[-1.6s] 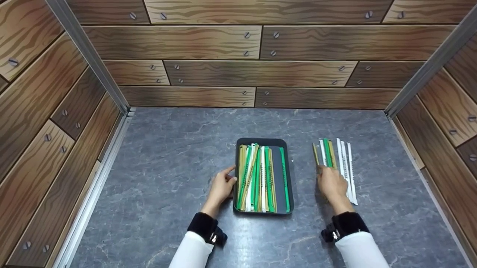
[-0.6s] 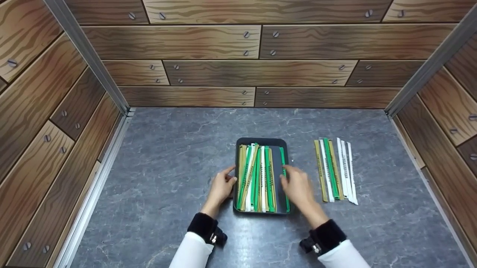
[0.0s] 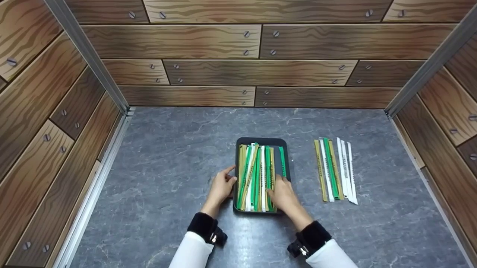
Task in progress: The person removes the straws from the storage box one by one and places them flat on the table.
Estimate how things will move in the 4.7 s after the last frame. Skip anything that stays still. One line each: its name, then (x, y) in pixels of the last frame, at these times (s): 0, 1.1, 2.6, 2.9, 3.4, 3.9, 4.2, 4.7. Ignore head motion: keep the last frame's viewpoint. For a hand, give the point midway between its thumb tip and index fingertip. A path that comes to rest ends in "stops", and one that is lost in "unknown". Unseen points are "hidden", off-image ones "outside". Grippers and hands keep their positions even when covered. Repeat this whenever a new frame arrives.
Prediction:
green wrapped straw: (285, 176) (280, 176) (326, 170) (336, 169) stops
right hand: (280, 183) (283, 185) (330, 174) (343, 172) (345, 168) (300, 170) (277, 179) (276, 183)

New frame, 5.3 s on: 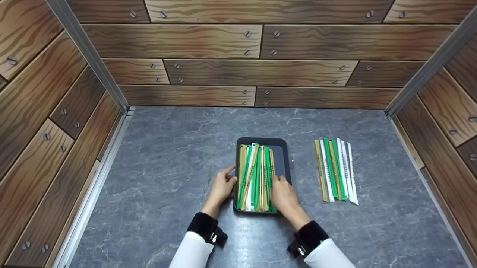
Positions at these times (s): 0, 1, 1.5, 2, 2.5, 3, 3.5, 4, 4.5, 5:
gold wrapped straw: (274, 176) (281, 172) (309, 165) (330, 167) (327, 169) (323, 168) stops
right hand: (277, 184) (286, 178) (315, 169) (335, 172) (335, 172) (323, 171) (280, 182) (274, 186) (279, 186) (285, 180)

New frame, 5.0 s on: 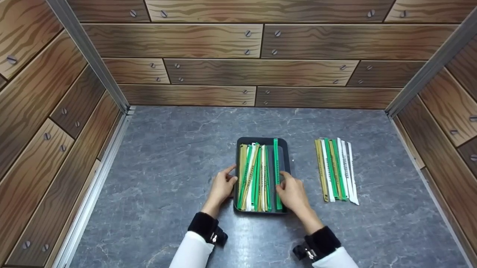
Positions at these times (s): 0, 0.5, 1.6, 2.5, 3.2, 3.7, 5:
green wrapped straw: (277, 173) (312, 166) (327, 167) stops
green wrapped straw: (268, 179) (268, 179) (268, 179) (268, 179) (271, 176) (272, 176) (330, 165)
right hand: (285, 180) (319, 174) (333, 174) (289, 178) (275, 193) (279, 191) (337, 171)

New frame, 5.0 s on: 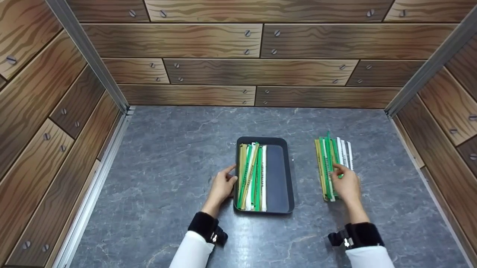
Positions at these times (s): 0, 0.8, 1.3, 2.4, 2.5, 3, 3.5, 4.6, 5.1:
gold wrapped straw: (250, 176) (250, 176) (250, 176) (250, 176) (250, 176) (251, 173) (249, 172) (209, 166) (193, 174)
left hand: (243, 172) (243, 172) (243, 173) (255, 171) (257, 174) (255, 183) (257, 180) (218, 172) (201, 177)
right hand: (337, 170) (342, 172) (303, 169) (295, 168) stops

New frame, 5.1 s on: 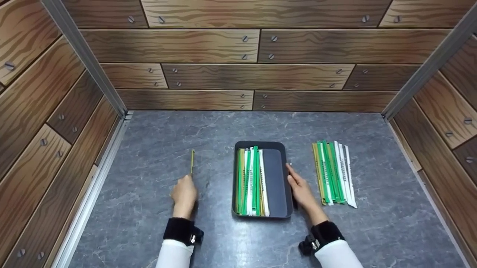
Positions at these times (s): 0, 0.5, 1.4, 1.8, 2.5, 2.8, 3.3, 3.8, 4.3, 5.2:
green wrapped straw: (255, 178) (255, 178) (255, 178) (254, 176) (248, 173) (247, 173) (210, 170) (185, 179) stops
left hand: (199, 182) (197, 186) (258, 190) (260, 192) (256, 184) (252, 181) (215, 179) (193, 186) (197, 186) (257, 186)

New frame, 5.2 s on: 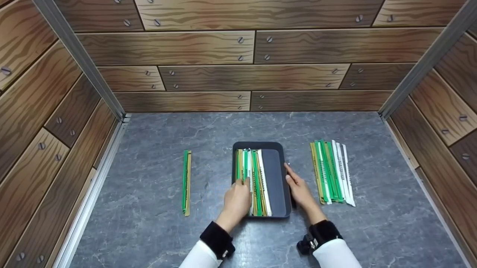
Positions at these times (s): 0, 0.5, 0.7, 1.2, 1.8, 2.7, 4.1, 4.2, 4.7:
green wrapped straw: (246, 177) (245, 179) (245, 179) (243, 178) (246, 177) (193, 175) (181, 184) stops
left hand: (256, 187) (255, 192) (254, 193) (251, 188) (252, 185) (199, 185) (219, 182) (231, 181) (255, 188)

